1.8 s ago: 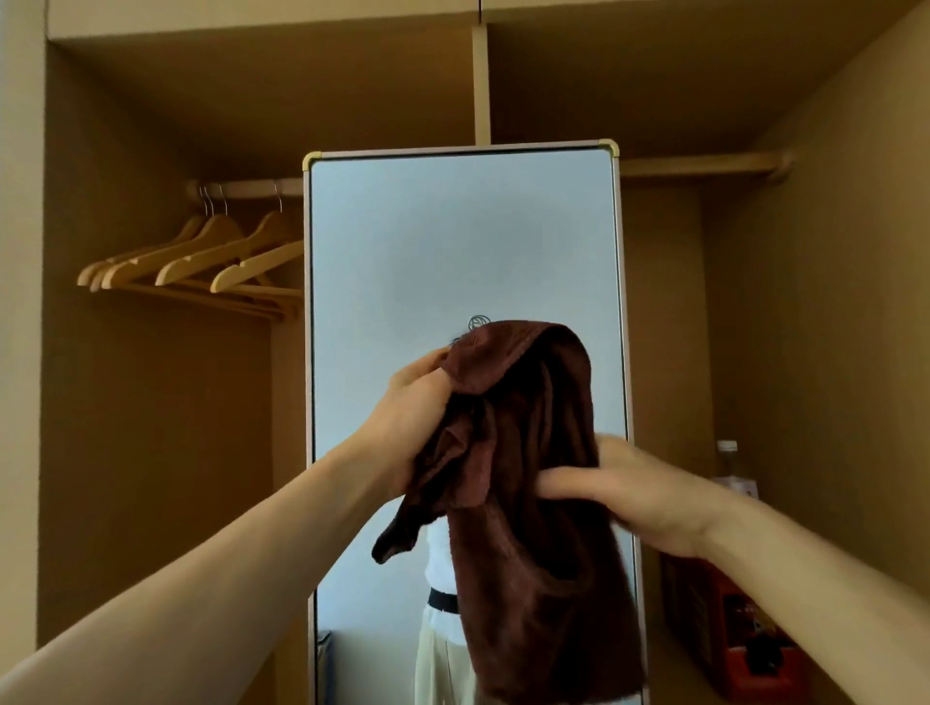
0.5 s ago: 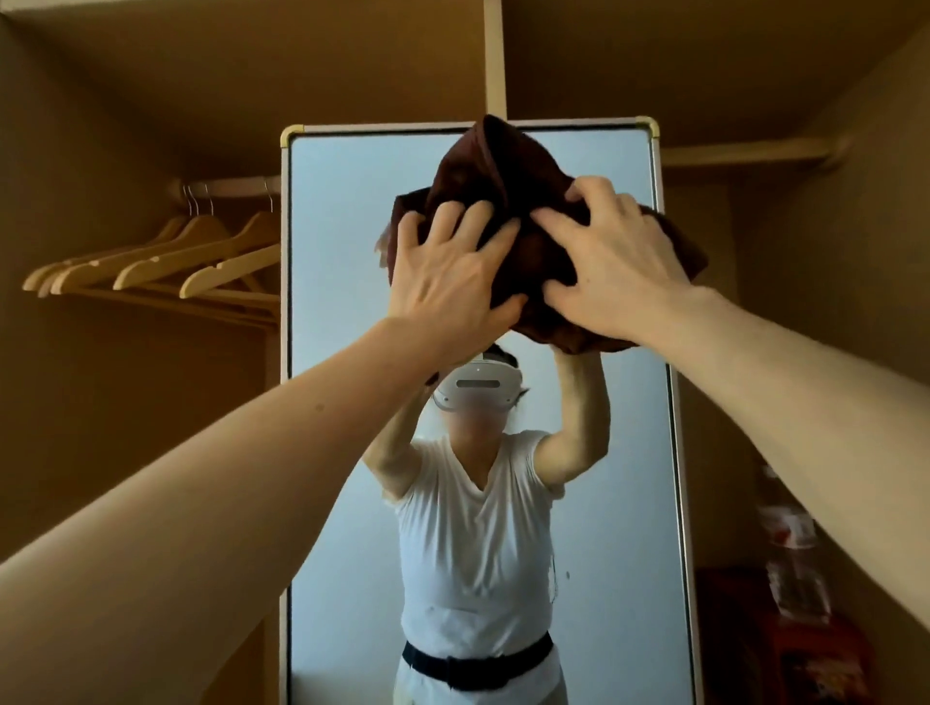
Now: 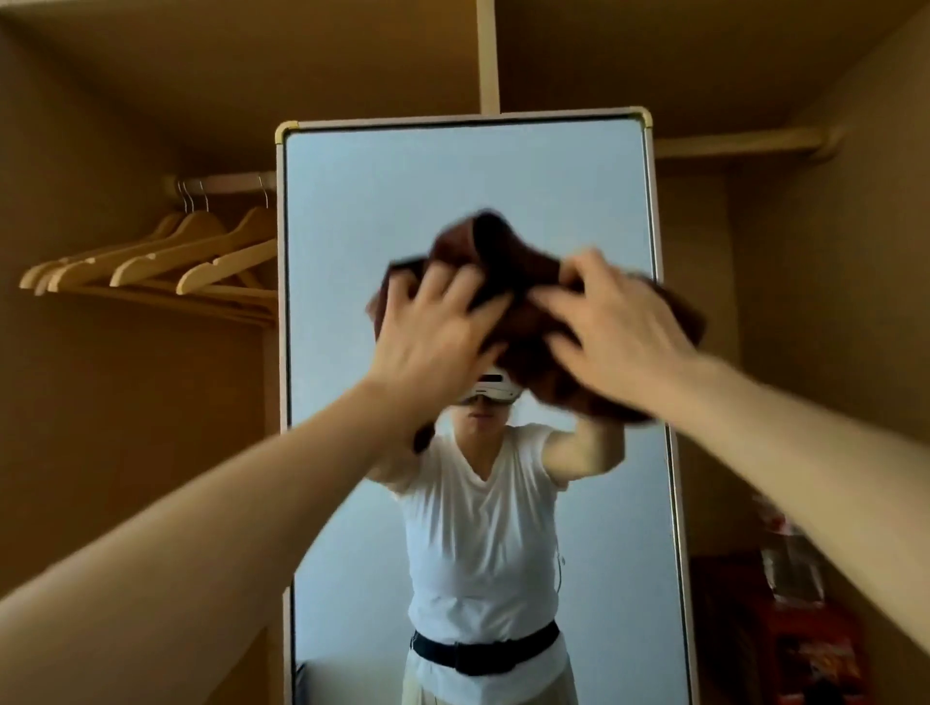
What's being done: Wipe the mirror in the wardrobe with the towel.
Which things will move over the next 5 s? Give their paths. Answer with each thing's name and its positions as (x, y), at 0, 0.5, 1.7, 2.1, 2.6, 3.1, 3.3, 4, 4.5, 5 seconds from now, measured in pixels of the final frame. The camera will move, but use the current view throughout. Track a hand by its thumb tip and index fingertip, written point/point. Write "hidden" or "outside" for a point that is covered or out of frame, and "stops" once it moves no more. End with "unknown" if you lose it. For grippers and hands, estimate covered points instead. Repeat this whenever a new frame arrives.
dark brown towel: (520, 317) (536, 440) (543, 436) (528, 263) (532, 272) (543, 338) (558, 246) (573, 293) (556, 295) (482, 433)
left hand: (498, 339)/(499, 290) (513, 462)/(514, 415) (524, 458)/(524, 412) (507, 283)/(502, 237) (510, 298)/(512, 254) (525, 358)/(526, 316) (542, 268)/(540, 234) (557, 318)/(556, 274) (535, 317)/(536, 272) (453, 457)/(463, 416)
right hand: (552, 323)/(535, 287) (575, 450)/(542, 410) (578, 450)/(554, 408) (555, 275)/(542, 235) (561, 293)/(545, 255) (574, 358)/(553, 318) (588, 252)/(565, 215) (609, 305)/(591, 267) (592, 309)/(578, 268) (512, 457)/(492, 411)

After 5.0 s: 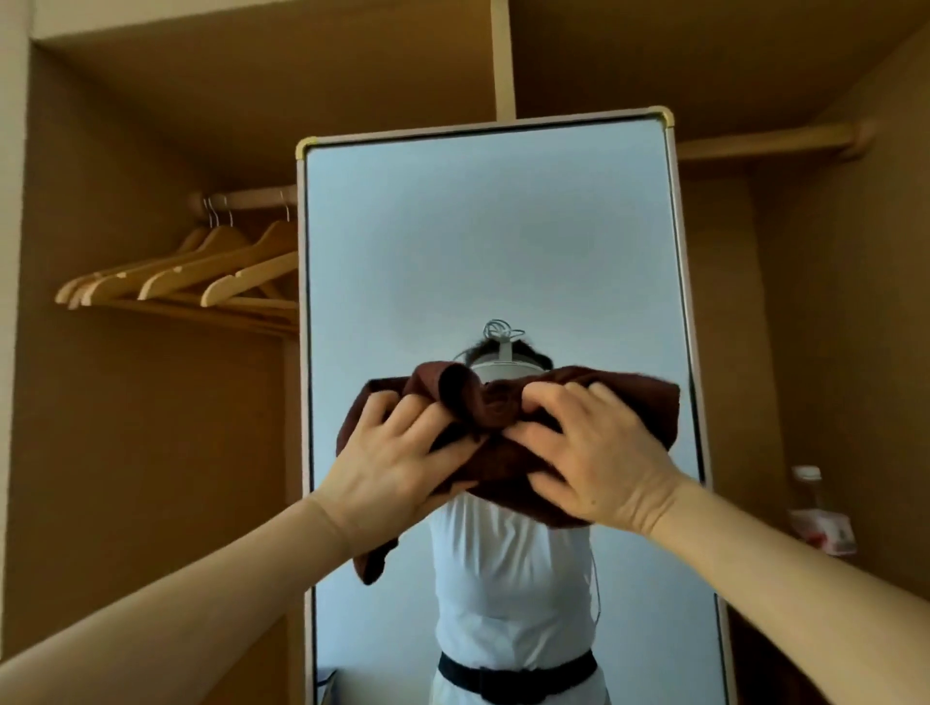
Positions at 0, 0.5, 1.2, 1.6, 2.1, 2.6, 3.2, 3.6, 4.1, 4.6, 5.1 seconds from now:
dark brown towel: (501, 443) (463, 359) (421, 372) (445, 389) (460, 443) (448, 344) (376, 570) (340, 385) (365, 588) (352, 577) (475, 470)
framed full-length mirror: (509, 545) (509, 545) (509, 545) (509, 545) (509, 545) (509, 540) (501, 553) (470, 543) (495, 565) (491, 657) (492, 666)
left hand: (472, 469)/(482, 426) (435, 393)/(438, 346) (366, 406)/(378, 373) (389, 414)/(407, 384) (417, 477)/(419, 438) (332, 341)/(356, 386) (302, 384)/(331, 418) (244, 317)/(244, 341) (330, 397)/(332, 430) (301, 424)/(330, 421) (306, 448)/(309, 455)
right hand: (533, 468)/(512, 421) (487, 380)/(477, 334) (431, 381)/(423, 349) (465, 407)/(456, 369) (497, 448)/(479, 406) (444, 312)/(446, 292) (361, 599)/(330, 526) (301, 392)/(316, 336) (344, 532)/(308, 491) (281, 505)/(323, 412) (448, 401)/(415, 323)

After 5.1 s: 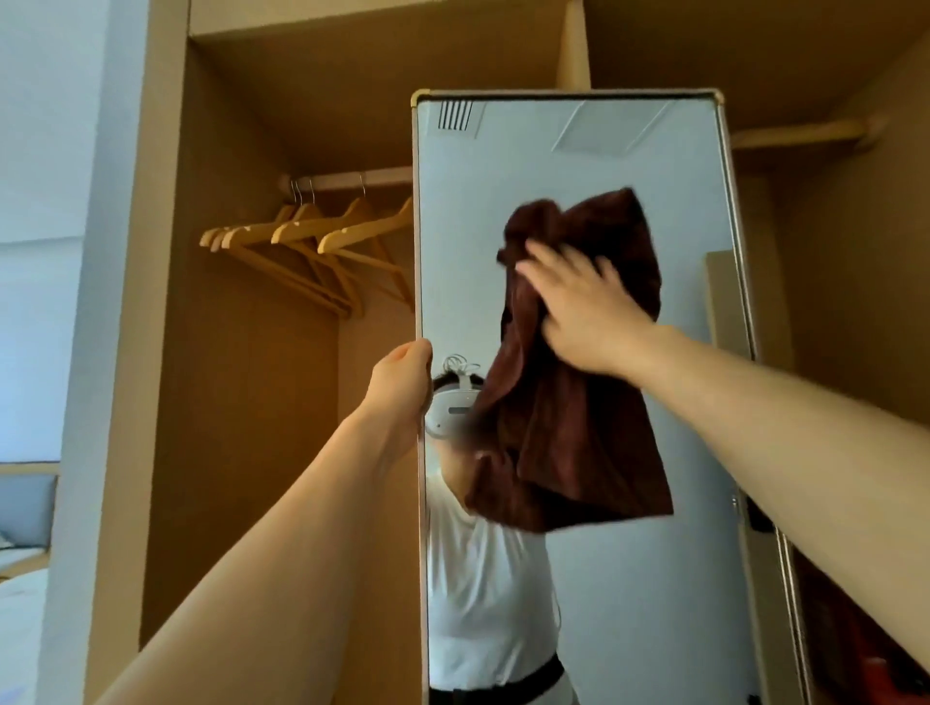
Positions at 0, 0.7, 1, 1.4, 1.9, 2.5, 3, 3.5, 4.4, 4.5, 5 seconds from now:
dark brown towel: (570, 371) (553, 412) (543, 527) (572, 359) (620, 453) (571, 477) (518, 442) (525, 460) (585, 365) (595, 334) (656, 453)
framed full-length mirror: (596, 516) (601, 506) (600, 505) (600, 494) (603, 497) (606, 488) (602, 478) (595, 489) (592, 498) (592, 497) (588, 488)
left hand: (425, 354)/(429, 359) (426, 351)/(435, 359) (426, 356)/(433, 368) (428, 354)/(441, 369) (423, 349)/(439, 363) (426, 350)/(446, 360) (431, 350)/(450, 353) (433, 357)/(450, 358) (427, 352)/(449, 368) (425, 348)/(447, 362) (424, 348)/(444, 358)
right hand: (548, 312)/(520, 249) (510, 368)/(481, 315) (497, 484)/(470, 429) (542, 319)/(528, 264) (566, 418)/(542, 366) (516, 446)/(483, 402) (455, 397)/(432, 348) (471, 425)/(442, 368) (545, 322)/(530, 267) (557, 284)/(556, 228) (600, 403)/(580, 346)

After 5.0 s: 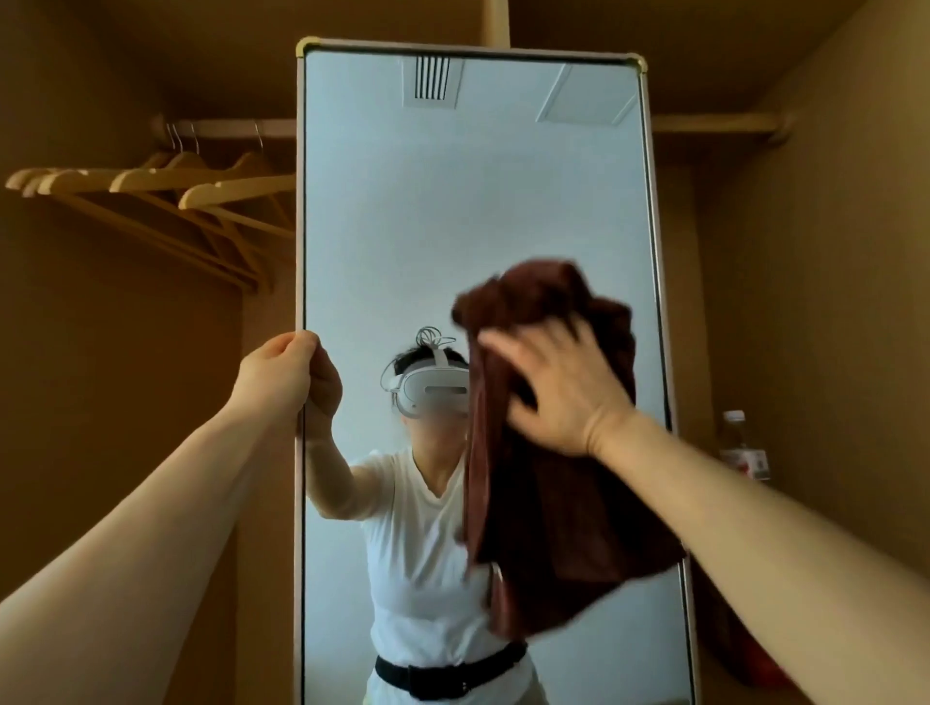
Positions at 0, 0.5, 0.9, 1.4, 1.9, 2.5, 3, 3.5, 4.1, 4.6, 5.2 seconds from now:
dark brown towel: (559, 451) (610, 528) (603, 339) (577, 446) (563, 449) (560, 411) (548, 400) (539, 559) (464, 549) (493, 416) (512, 526)
framed full-length mirror: (491, 487) (491, 477) (500, 458) (513, 468) (513, 468) (513, 468) (513, 468) (513, 468) (517, 449) (497, 445) (498, 431)
left hand: (304, 330)/(327, 343) (365, 329)/(326, 284) (626, 449)/(585, 336) (516, 555)/(537, 474) (526, 558)/(522, 461) (567, 489)/(539, 396) (512, 456)/(523, 376) (489, 612)/(516, 532) (399, 633)/(426, 556) (427, 489)/(450, 418) (462, 606)/(459, 520)
right hand: (504, 396)/(487, 332) (549, 473)/(538, 410) (576, 278)/(577, 217) (569, 422)/(585, 368) (561, 415)/(598, 357) (567, 389)/(607, 338) (566, 365)/(608, 339) (557, 549)/(596, 513) (467, 564)/(485, 537) (506, 394)/(518, 351) (537, 488)/(534, 442)

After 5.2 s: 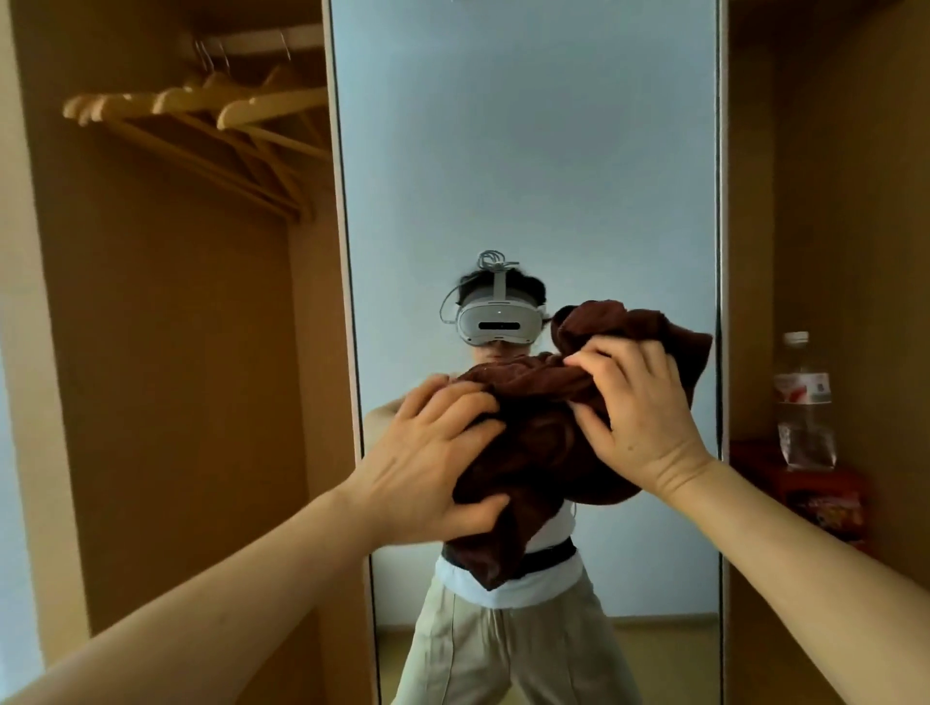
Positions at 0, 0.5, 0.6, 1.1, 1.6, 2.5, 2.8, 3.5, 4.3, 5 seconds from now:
dark brown towel: (549, 429) (557, 277) (532, 298) (510, 481) (442, 497) (464, 567) (447, 366) (398, 438) (447, 245) (444, 408)
left hand: (502, 495)/(499, 424) (358, 310)/(356, 340) (356, 307)/(373, 359) (348, 330)/(368, 367) (347, 337)/(378, 360) (335, 327)/(363, 357) (353, 325)/(395, 360) (383, 340)/(362, 310) (369, 221)/(382, 248) (298, 365)/(378, 401)
right hand: (576, 395)/(574, 352) (560, 210)/(559, 158) (518, 241)/(519, 204) (469, 450)/(445, 407) (383, 485)/(368, 436) (420, 598)/(387, 527) (409, 356)/(388, 289) (385, 327)/(397, 316) (456, 271)/(446, 174) (405, 436)/(376, 404)

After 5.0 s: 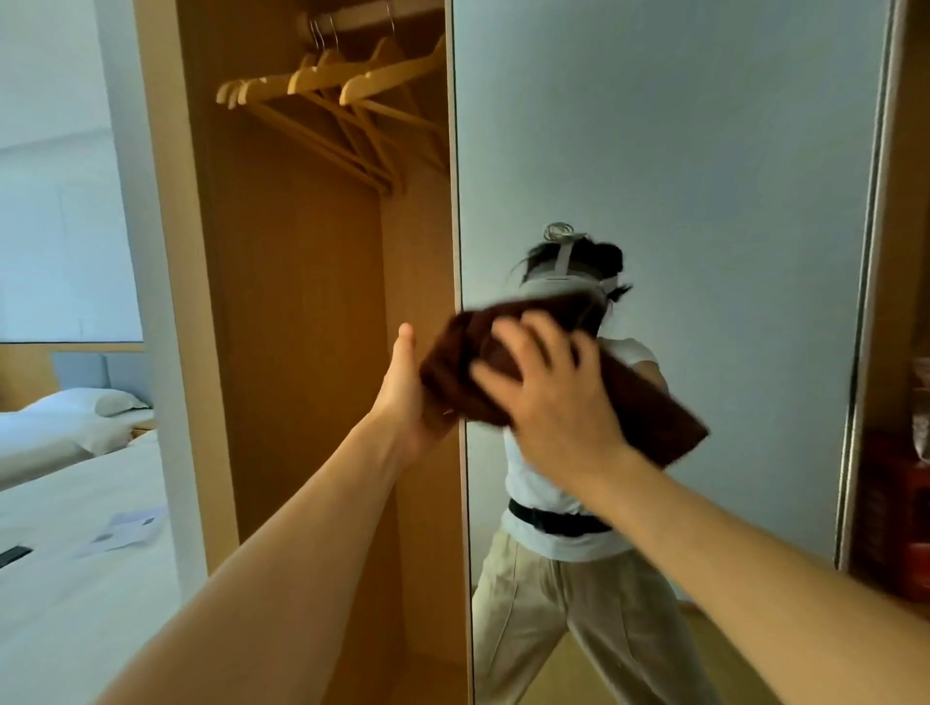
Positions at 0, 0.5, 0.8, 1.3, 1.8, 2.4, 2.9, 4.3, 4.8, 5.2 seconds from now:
dark brown towel: (549, 371) (555, 226) (559, 465) (610, 329) (629, 452) (612, 529) (587, 499) (693, 430) (740, 561) (777, 493)
framed full-length mirror: (657, 320) (655, 310) (656, 320) (651, 312) (646, 307) (648, 316) (649, 322) (641, 324) (642, 341) (642, 341)
left hand: (413, 325)/(482, 362) (414, 338)/(466, 376) (414, 338)/(469, 373) (483, 340)/(486, 371) (490, 351)/(481, 381) (494, 374)/(489, 404) (502, 377)/(494, 409) (528, 438)/(463, 403) (699, 623)/(688, 521) (691, 499)/(741, 425)
right hand: (511, 395)/(484, 364) (528, 264)/(489, 226) (526, 515)/(495, 504) (591, 360)/(550, 345) (630, 481)/(577, 470) (608, 579)/(565, 576) (555, 536)/(523, 520) (687, 471)/(637, 435) (741, 620)/(687, 569) (736, 534)/(767, 462)

